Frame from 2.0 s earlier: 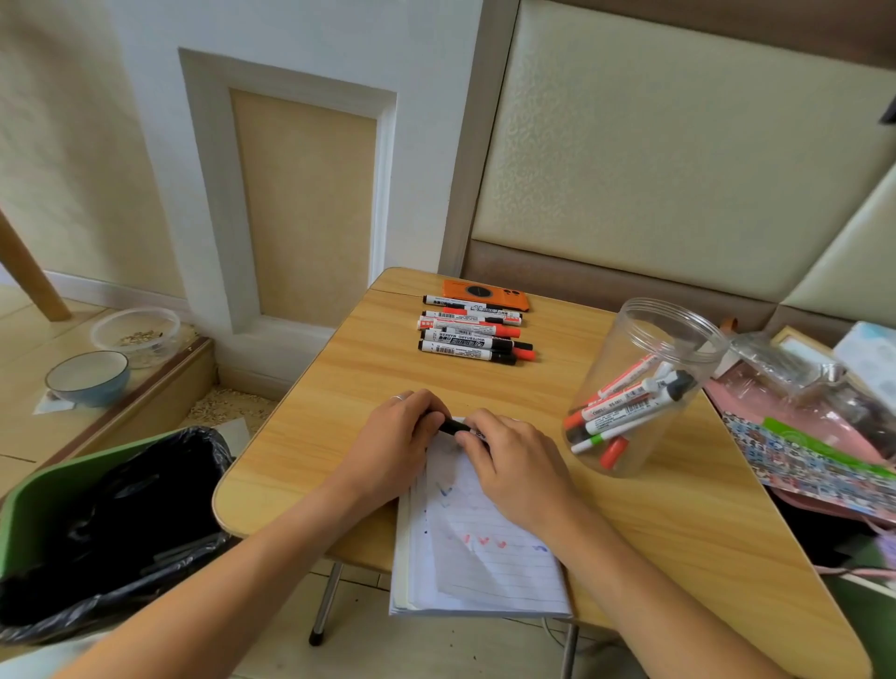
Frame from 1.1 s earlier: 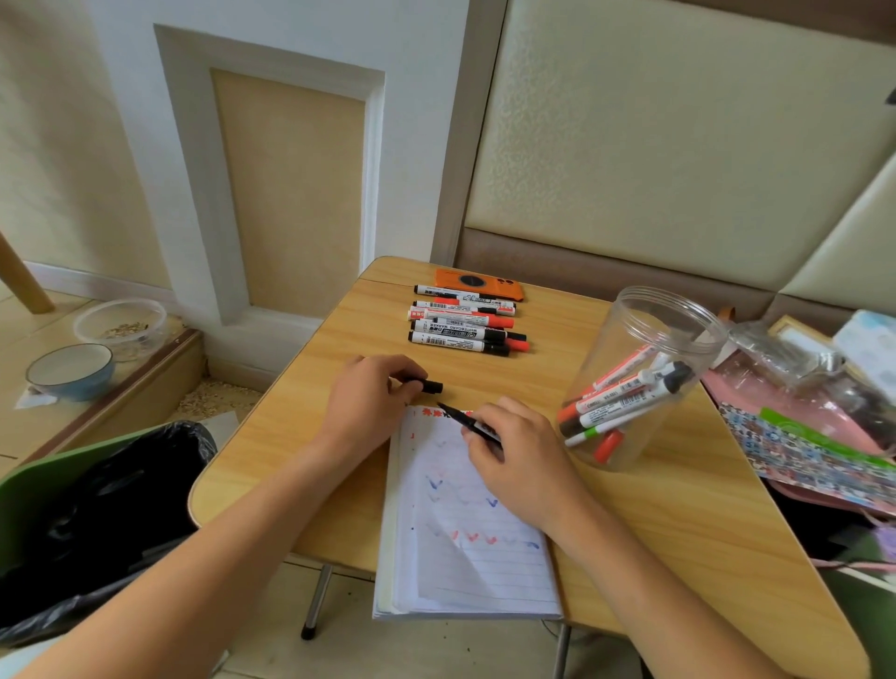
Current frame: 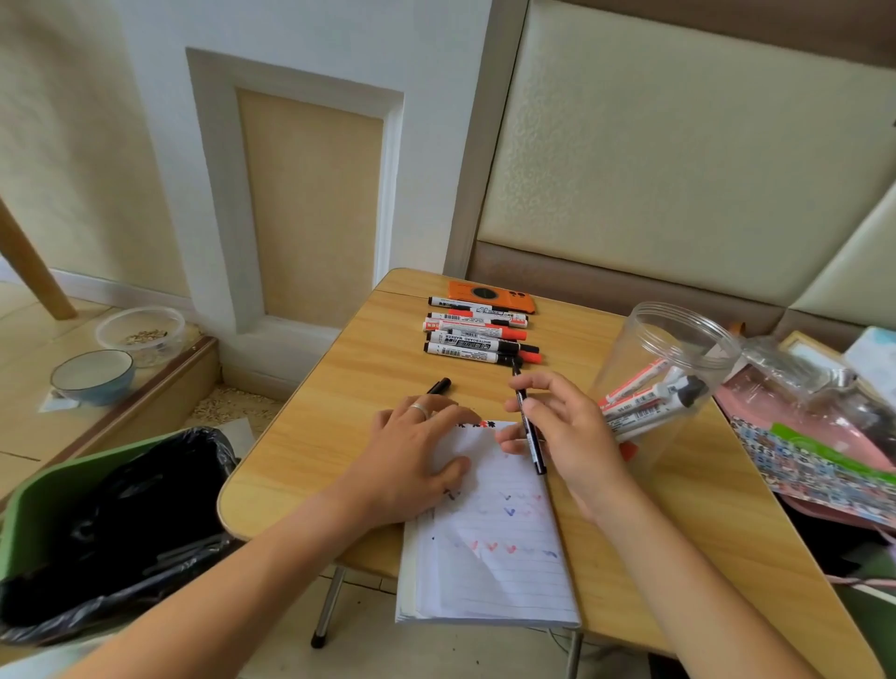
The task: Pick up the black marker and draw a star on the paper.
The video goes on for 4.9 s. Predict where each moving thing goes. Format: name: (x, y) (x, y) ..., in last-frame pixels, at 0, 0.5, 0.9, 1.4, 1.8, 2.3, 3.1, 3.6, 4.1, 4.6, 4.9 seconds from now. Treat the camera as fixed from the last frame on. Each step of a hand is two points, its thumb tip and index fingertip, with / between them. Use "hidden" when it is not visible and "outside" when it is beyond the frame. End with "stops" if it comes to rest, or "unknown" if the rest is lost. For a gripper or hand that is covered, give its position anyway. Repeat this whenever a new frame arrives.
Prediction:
thin black marker: (529, 423) (558, 412) (555, 397) (551, 404) (548, 404) (551, 404) (548, 403) (550, 402) (547, 404) (539, 417) (529, 421)
left hand: (469, 455)/(481, 416) (465, 453)/(501, 438) (487, 477)/(502, 437) (483, 471)/(501, 434) (483, 471)/(504, 427) (483, 471)/(502, 427) (484, 471)/(503, 428) (483, 471)/(502, 426) (484, 472)/(503, 428) (444, 391)/(447, 388) (431, 390)/(435, 373)
right hand: (529, 401)/(512, 386) (527, 389)/(516, 403) (512, 405)/(520, 408) (507, 409)/(522, 414) (506, 410)/(519, 413) (510, 412)/(521, 414) (509, 411)/(519, 413) (509, 414)/(519, 415) (506, 415)/(517, 417) (501, 413)/(512, 424) (496, 417)/(506, 427)

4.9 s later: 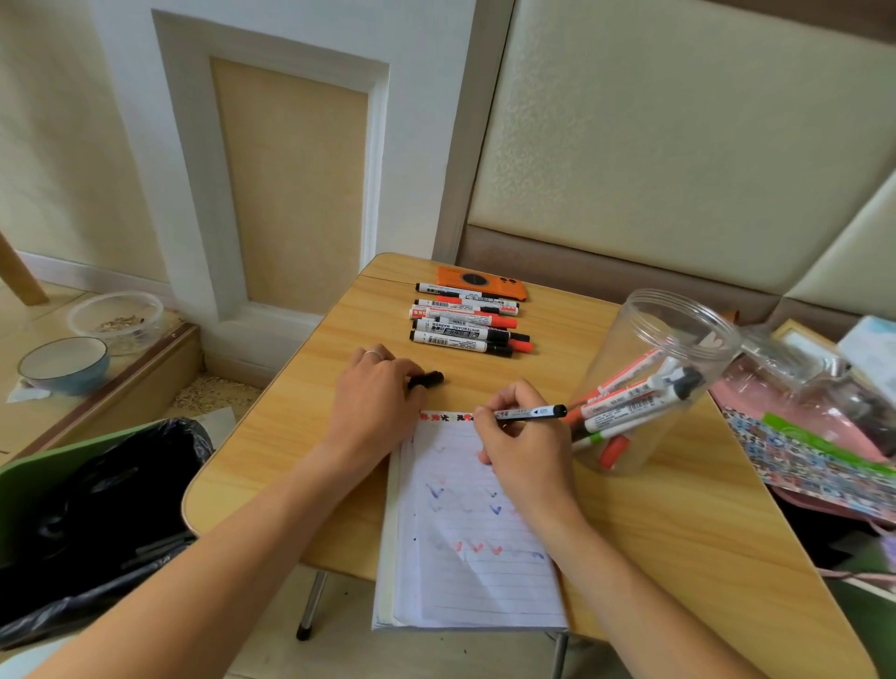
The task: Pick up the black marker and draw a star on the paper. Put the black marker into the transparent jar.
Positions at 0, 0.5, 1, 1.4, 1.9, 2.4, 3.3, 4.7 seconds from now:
thin black marker: (518, 414) (515, 405) (499, 397) (466, 395) (463, 405) (470, 388) (642, 351) (634, 374)
slim black marker cap: (426, 379) (432, 389) (429, 406) (422, 389) (417, 406) (424, 390) (618, 376) hidden
left hand: (416, 381)/(421, 363) (418, 392)/(432, 377) (441, 406)/(443, 399) (434, 388)/(437, 389) (453, 413)/(457, 400) (454, 426)/(438, 370) (445, 439)/(439, 416) (431, 393)/(434, 378)
right hand: (484, 410)/(493, 421) (479, 392)/(477, 398) (457, 392)/(462, 400) (489, 384)/(491, 386) (461, 407)/(465, 402) (490, 384)/(485, 377) (669, 310)/(669, 317) (469, 345)/(465, 322)

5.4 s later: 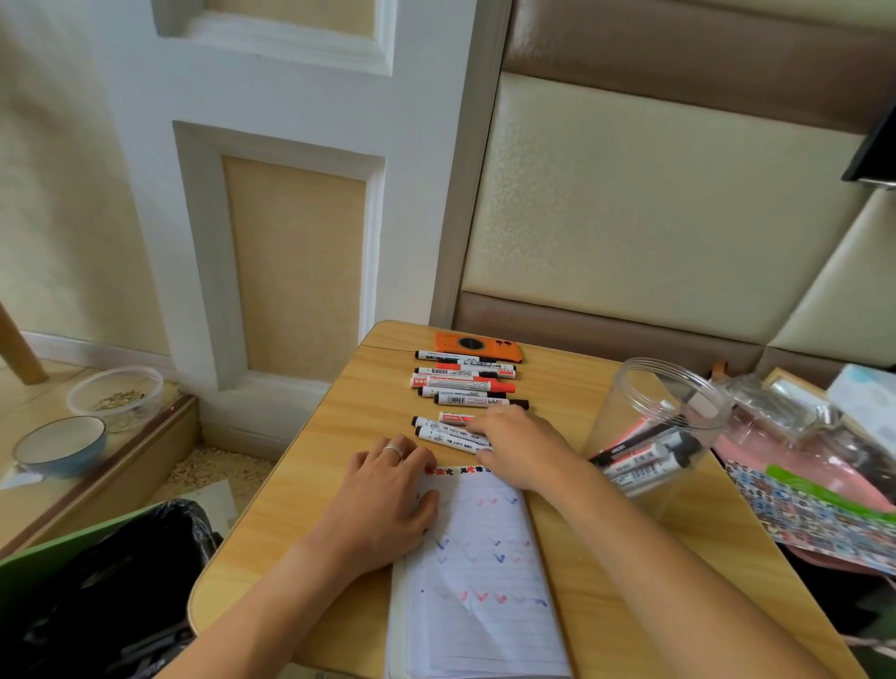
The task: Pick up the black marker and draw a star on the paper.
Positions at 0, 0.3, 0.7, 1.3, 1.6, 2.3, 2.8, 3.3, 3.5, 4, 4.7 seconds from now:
white marker with black ends: (462, 442) (466, 444) (465, 426) (502, 475) (482, 503) (466, 489) (476, 482) (464, 490) (470, 485) (514, 484) (540, 455)
black marker cap: hidden hidden hidden hidden (440, 489) (437, 472) (435, 461) (432, 449) stops
white marker with red cap: (472, 421) (481, 405) stops
left hand: (438, 486)/(440, 464) (439, 489)/(448, 459) (454, 491)/(459, 488) (460, 497)/(460, 489) (452, 491)/(450, 486) (446, 469)/(436, 494) (436, 446)/(433, 465) (437, 442)/(439, 430) (430, 439)/(426, 419) (456, 522)/(436, 448) (501, 564)/(479, 501)
right hand: (477, 445)/(467, 427) (486, 438)/(471, 426) (477, 430)/(482, 430) (502, 464)/(501, 466) (497, 509)/(497, 499) (446, 487)/(456, 489) (442, 498)/(474, 488) (441, 499)/(465, 485) (444, 500)/(468, 487) (502, 453)/(493, 447) (502, 448)/(496, 450)

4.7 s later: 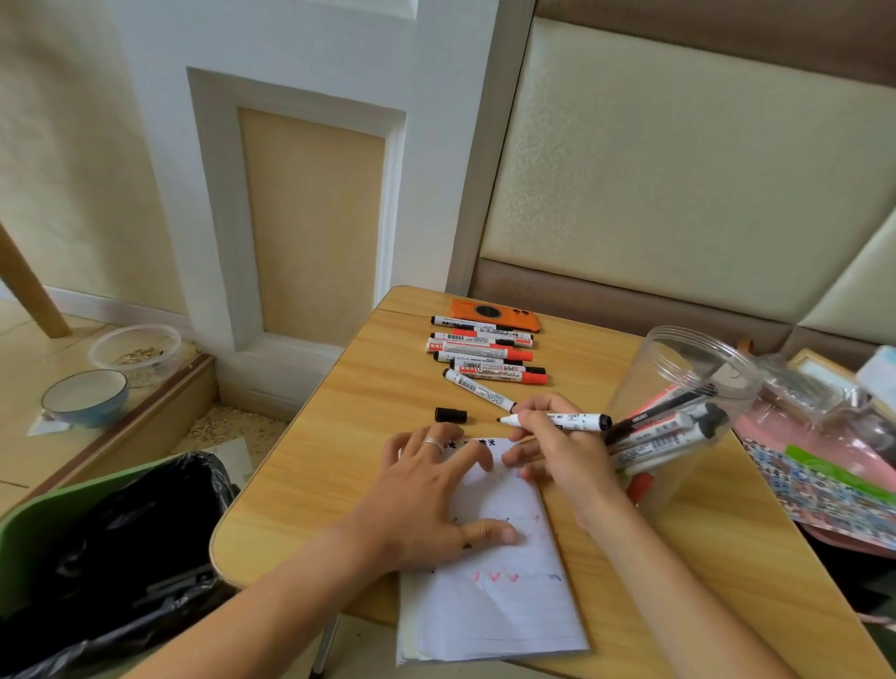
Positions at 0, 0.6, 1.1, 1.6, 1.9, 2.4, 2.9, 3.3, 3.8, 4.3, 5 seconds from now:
white marker with black ends: (557, 421) (555, 415) (552, 414) (553, 414) (551, 415) (557, 414) (557, 414) (535, 430) (530, 430) (526, 425) (500, 427)
black marker cap: (451, 414) (451, 414) (451, 414) (451, 414) (451, 414) (451, 414) (451, 414) (451, 417) (452, 416) (453, 421) (438, 442)
left hand: (515, 524)/(494, 464) (510, 520)/(511, 452) (509, 518)/(511, 452) (508, 518)/(509, 451) (507, 520)/(508, 450) (509, 521)/(508, 452) (509, 521)/(510, 452) (447, 433)/(447, 396) (443, 420)/(449, 406) (449, 428)/(464, 408) (460, 437)/(460, 433)
right hand: (519, 413)/(513, 415) (508, 424)/(516, 428) (507, 424)/(514, 428) (508, 425)/(517, 429) (506, 421)/(514, 426) (511, 423)/(520, 425) (510, 416)/(517, 423) (497, 423)/(502, 431) (499, 415)/(495, 420) (492, 414)/(489, 423) (518, 388)/(505, 410)

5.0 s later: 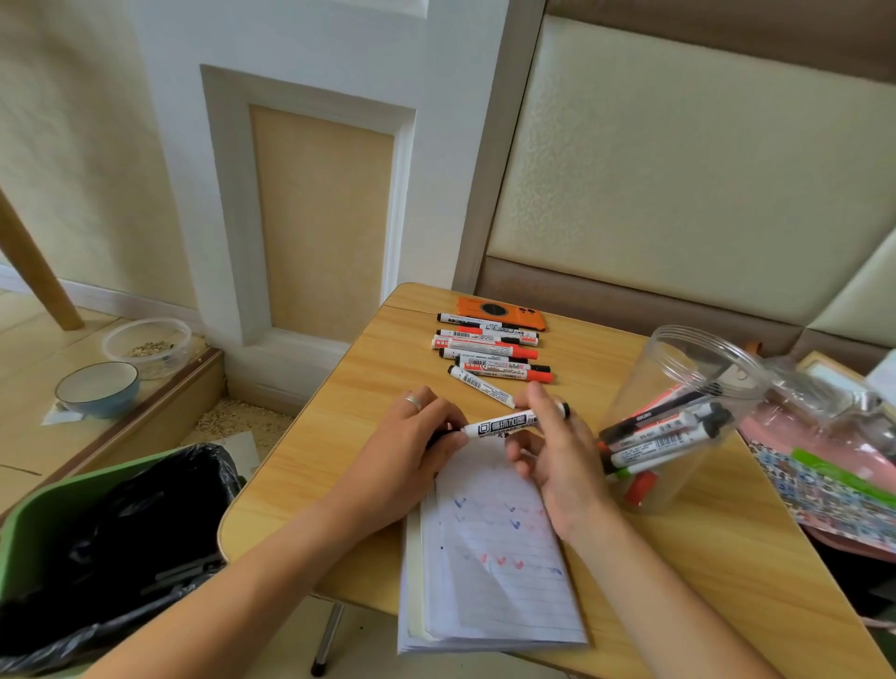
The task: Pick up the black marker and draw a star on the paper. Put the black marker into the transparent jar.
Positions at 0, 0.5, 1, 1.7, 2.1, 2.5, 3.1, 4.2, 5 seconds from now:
white marker with black ends: (504, 423) (472, 435) (476, 439) (689, 322) (773, 311) (660, 397) hidden hidden hidden
black marker cap: (442, 437) (421, 433) (426, 438) (610, 346) (695, 334) hidden hidden hidden hidden
white marker with black ends: (489, 389) (489, 389) (489, 389) (489, 389) (489, 389) (489, 389) (490, 390) (506, 421) (485, 437)
black marker cap: (523, 407) (523, 407) (523, 407) (523, 407) (523, 407) (523, 407) (520, 407) (454, 427) (463, 432)
left hand: (463, 433)/(464, 428) (473, 447)/(476, 423) (474, 445)/(474, 433) (462, 466)/(454, 431) (467, 468)/(460, 429) (465, 468)/(460, 432) (468, 456)/(464, 416) (458, 433)/(451, 421) (455, 428)/(475, 427)
right hand: (522, 385)/(508, 407) (481, 420)/(482, 431) (482, 406)/(490, 443) (737, 286)/(746, 285) (840, 284)/(836, 276) (696, 334)/(684, 369) (532, 378)/(525, 374) (515, 409)/(513, 412) (477, 438)/(478, 432)

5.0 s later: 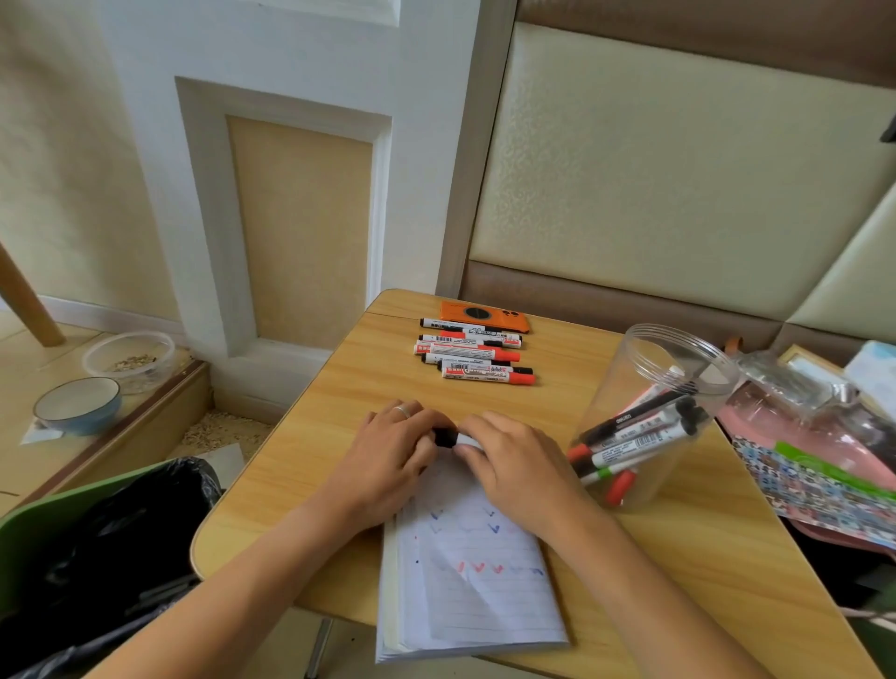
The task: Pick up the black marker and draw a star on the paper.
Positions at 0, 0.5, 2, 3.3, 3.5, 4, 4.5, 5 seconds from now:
white marker with black ends: (469, 441) (462, 444) (519, 413) (540, 418) stops
black marker cap: (445, 437) (438, 435) (428, 417) stops
left hand: (433, 433)/(454, 432) (430, 426)/(435, 437) (475, 474)/(490, 461) (483, 509)/(492, 452) stops
right hand: (456, 442)/(458, 436) (445, 443)/(445, 433) (518, 420)/(501, 386) (491, 427)/(502, 434) (490, 429)/(499, 434) (492, 425)/(501, 431) stops

